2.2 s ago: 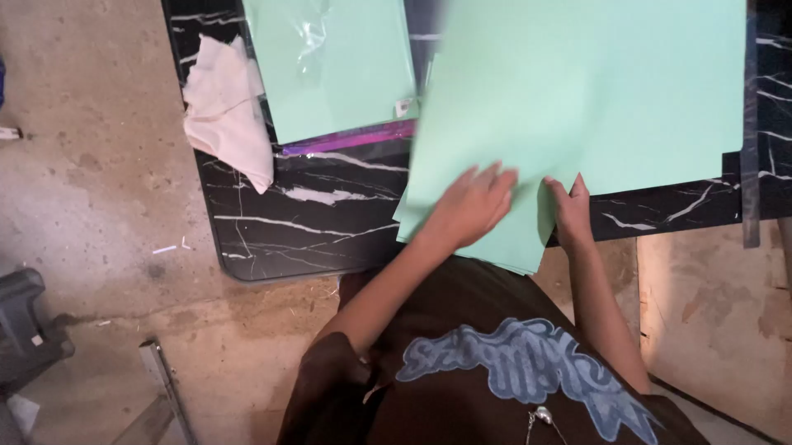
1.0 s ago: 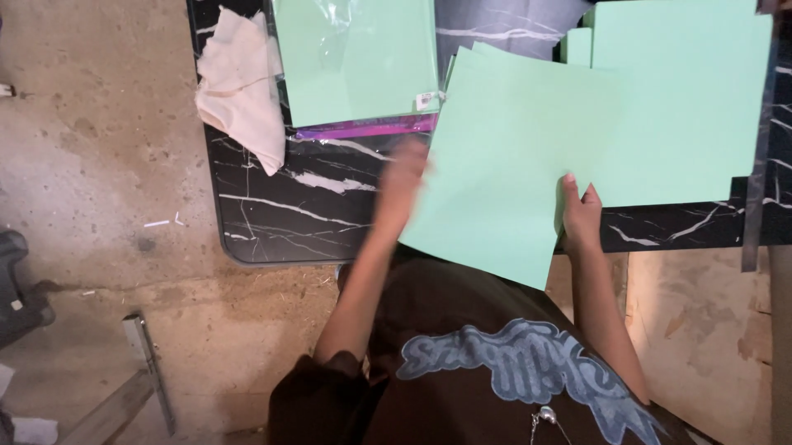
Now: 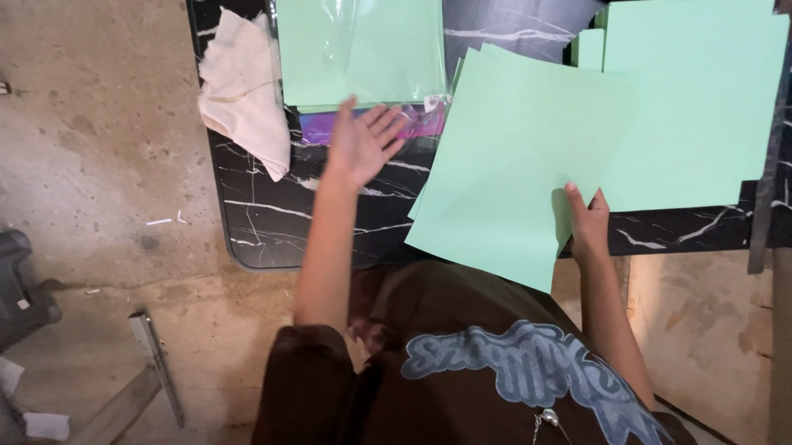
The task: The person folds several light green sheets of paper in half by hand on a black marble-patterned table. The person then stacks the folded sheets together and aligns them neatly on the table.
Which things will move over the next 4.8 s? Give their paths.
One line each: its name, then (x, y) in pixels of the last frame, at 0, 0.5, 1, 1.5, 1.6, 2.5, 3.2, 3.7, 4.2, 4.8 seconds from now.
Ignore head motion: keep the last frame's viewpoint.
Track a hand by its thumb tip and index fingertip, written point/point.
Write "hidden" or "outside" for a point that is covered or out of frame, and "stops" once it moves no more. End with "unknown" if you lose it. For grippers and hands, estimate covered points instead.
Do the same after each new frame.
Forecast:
stack of loose light green sheets: (522, 163) (540, 151) (538, 160) (539, 161) (536, 164) (530, 162) (528, 170) (528, 170) (541, 167) (511, 186)
light green paper sheet: hidden hidden hidden hidden hidden (431, 219) (531, 168) (528, 170) hidden hidden
light green paper sheet: hidden hidden hidden hidden hidden hidden hidden hidden (381, 156) (525, 163)
left hand: (356, 100)/(387, 109) (333, 110)/(336, 86) (337, 106)/(338, 91) (348, 101)/(360, 68) (349, 100)/(361, 67) (431, 191)/(423, 136) (450, 87)/(435, 71) (346, 127)/(344, 90) (417, 211)/(436, 169) (553, 108)/(548, 91)
right hand: (568, 182)/(568, 186) (581, 165)/(590, 152) (578, 171)/(588, 162) (579, 172)/(585, 167) (576, 174)/(584, 168) (586, 177)/(586, 174) (570, 196)/(589, 177) (571, 198)/(589, 183) (575, 198)/(591, 182) (619, 192)/(591, 186)

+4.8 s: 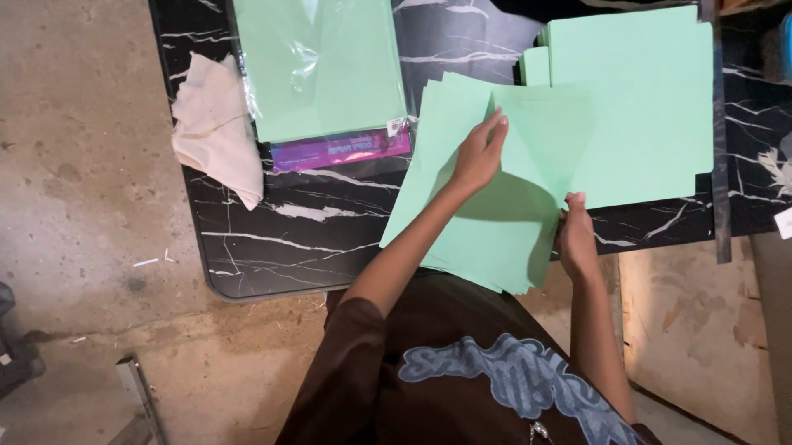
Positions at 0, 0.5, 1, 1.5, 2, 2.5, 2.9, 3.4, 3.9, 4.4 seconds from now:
stack of loose light green sheets: (476, 198) (484, 178) (480, 177) (499, 174) (477, 181) (477, 177) (479, 177) (483, 178) (483, 172) (469, 182)
light green paper sheet: hidden hidden hidden (351, 170) (473, 200) (486, 182) (488, 182) (492, 182) hidden hidden
light green paper sheet: hidden hidden hidden hidden hidden hidden hidden hidden (346, 199) (464, 206)
left hand: (504, 122)/(499, 106) (310, 153)/(295, 118) (294, 155)/(288, 151) (422, 244)/(411, 236) (517, 120)/(511, 128) (382, 177)/(387, 172) (330, 154)/(311, 114) (317, 146)/(313, 123) (371, 258)/(370, 234) (481, 131)/(454, 107)
right hand: (576, 197)/(552, 192) (543, 196)/(563, 191) (514, 213)/(568, 177) (524, 208)/(570, 178) (547, 200)/(557, 189) (532, 204)/(561, 188) (524, 207)/(559, 189) (526, 208)/(560, 190) (524, 206)/(559, 186) (542, 202)/(549, 191)

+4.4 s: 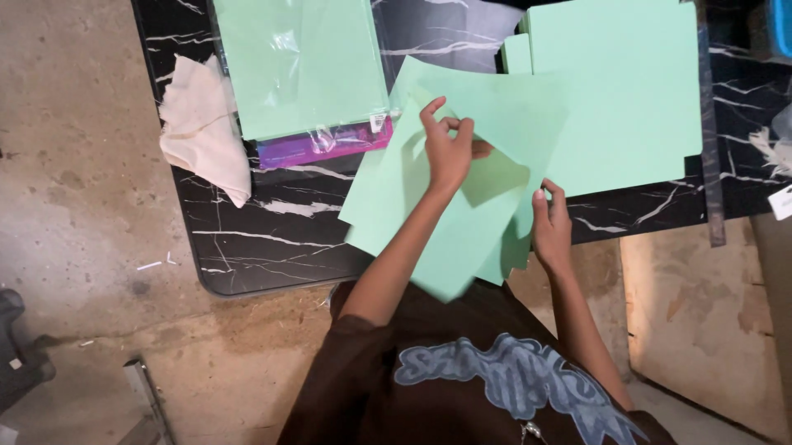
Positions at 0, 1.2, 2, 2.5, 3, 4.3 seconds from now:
light green paper sheet: (458, 198) (469, 183) (471, 183) (474, 181) hidden hidden
light green paper sheet: hidden hidden hidden hidden (319, 146) (465, 183)
left hand: (471, 123)/(445, 101) (297, 132)/(300, 117) (293, 132)/(290, 133) (299, 135)/(291, 136) (335, 233)/(335, 237) (294, 154)/(273, 112)
right hand: (536, 193)/(544, 181) (508, 210)/(537, 190) (507, 211)/(533, 190) (508, 210)/(534, 189) (509, 207)/(534, 186) (510, 208)/(526, 193)

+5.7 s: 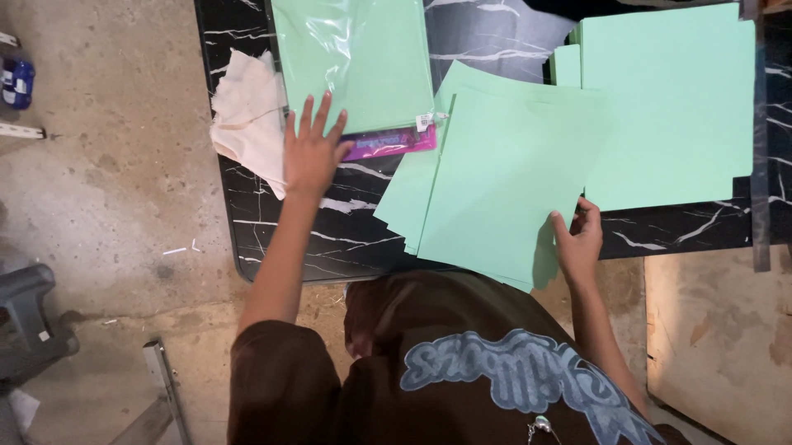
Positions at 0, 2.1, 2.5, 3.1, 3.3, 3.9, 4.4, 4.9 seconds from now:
stack of loose light green sheets: (499, 179) (530, 166) (514, 184) (506, 182) (502, 179) (492, 178) (493, 172) (598, 118)
light green paper sheet: hidden (543, 165) (526, 182) hidden hidden hidden hidden hidden
left hand: (353, 146)/(346, 111) (522, 133)/(512, 126) (436, 188)/(403, 172) (438, 184)/(400, 162) (442, 189)/(412, 168) (432, 185)/(403, 166) (430, 193)/(411, 181) (485, 154)/(481, 142)

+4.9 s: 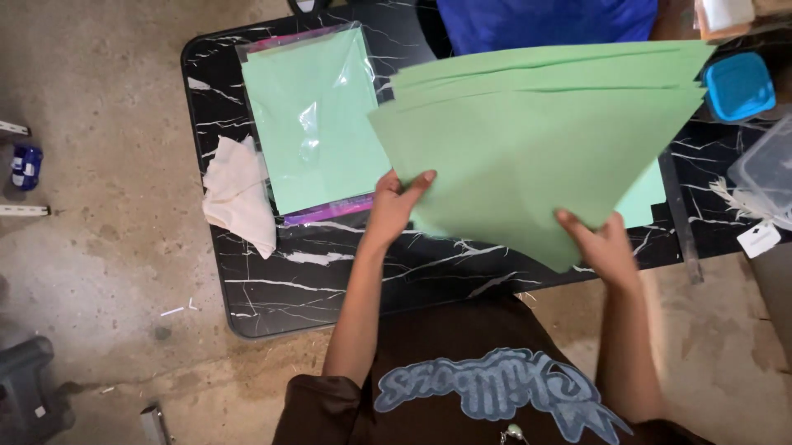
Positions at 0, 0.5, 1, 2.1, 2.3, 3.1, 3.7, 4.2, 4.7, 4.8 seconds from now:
stack of loose light green sheets: (526, 146) (478, 201) (486, 199) (483, 174) (483, 183) (482, 162) (483, 170) (471, 180) (506, 198) (501, 185)
left hand: (436, 182)/(435, 174) (418, 226)/(405, 196) (420, 217)/(397, 218) (415, 171)/(408, 174) (409, 178)/(392, 170) (419, 163)/(413, 154) (399, 182)/(396, 160) (436, 191)/(421, 186) (421, 213)/(402, 211) (426, 210)/(406, 208)
right hand: (556, 216)/(557, 210) (509, 217)/(515, 211) (530, 203)/(532, 195) (536, 175)/(541, 166) (546, 184)/(557, 158) (535, 156)/(551, 135) (557, 157)/(583, 118) (507, 159)/(522, 145) (567, 184)/(568, 146) (555, 188)/(548, 163)

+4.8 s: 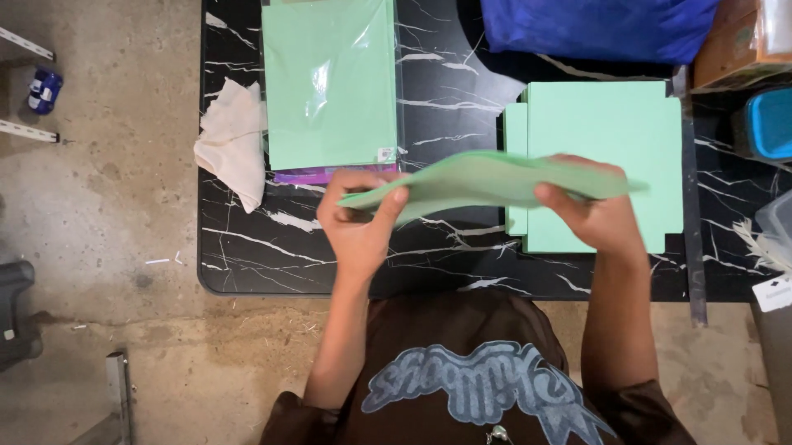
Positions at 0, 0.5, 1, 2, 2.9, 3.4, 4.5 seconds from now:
stack of loose light green sheets: (483, 182) (465, 180) (473, 193) (451, 176) (423, 209) stops
left hand: (402, 195)/(382, 190) (406, 171)/(395, 157) (412, 172)/(388, 129) (401, 198)/(383, 189) (369, 236)/(372, 224) (386, 172)/(360, 167) (387, 174)/(364, 160)
right hand: (538, 193)/(535, 167) (507, 188)/(507, 180) (536, 204)/(532, 170) (480, 196)/(487, 201) (409, 165)/(409, 124) (422, 201)/(419, 197) (433, 196)/(425, 188)

